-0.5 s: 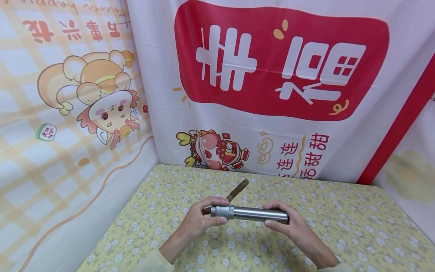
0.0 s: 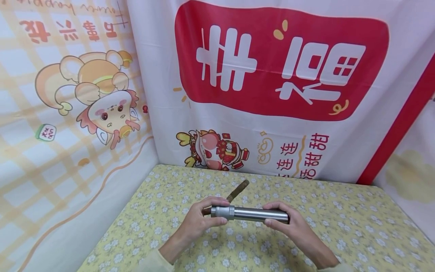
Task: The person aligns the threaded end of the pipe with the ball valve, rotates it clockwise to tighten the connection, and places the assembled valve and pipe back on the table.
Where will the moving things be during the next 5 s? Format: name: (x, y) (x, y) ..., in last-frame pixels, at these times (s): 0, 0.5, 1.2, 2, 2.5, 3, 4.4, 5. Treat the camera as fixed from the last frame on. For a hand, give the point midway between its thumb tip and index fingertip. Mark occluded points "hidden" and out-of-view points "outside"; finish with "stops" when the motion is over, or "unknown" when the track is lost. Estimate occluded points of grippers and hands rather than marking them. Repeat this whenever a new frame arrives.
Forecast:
metal ball valve with brown lever: (223, 212) (223, 212) (223, 212) (223, 212) (224, 213) (223, 214) (227, 201) (227, 193)
threaded steel pipe: (261, 215) (262, 215) (261, 216) (262, 216) (262, 215) (261, 216) (254, 206) (249, 199)
left hand: (225, 210) (225, 211) (225, 210) (226, 211) (226, 212) (226, 214) (226, 202) (227, 193)
right hand: (260, 211) (260, 209) (260, 213) (260, 212) (260, 212) (259, 213) (252, 206) (250, 200)

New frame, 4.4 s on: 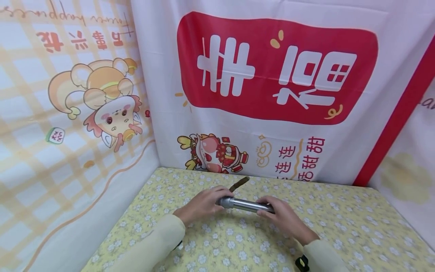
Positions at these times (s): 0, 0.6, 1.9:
metal ball valve with brown lever: (227, 202) (227, 194) (231, 191)
threaded steel pipe: (253, 206) (249, 200) (250, 198)
left hand: (226, 203) (227, 195) (229, 192)

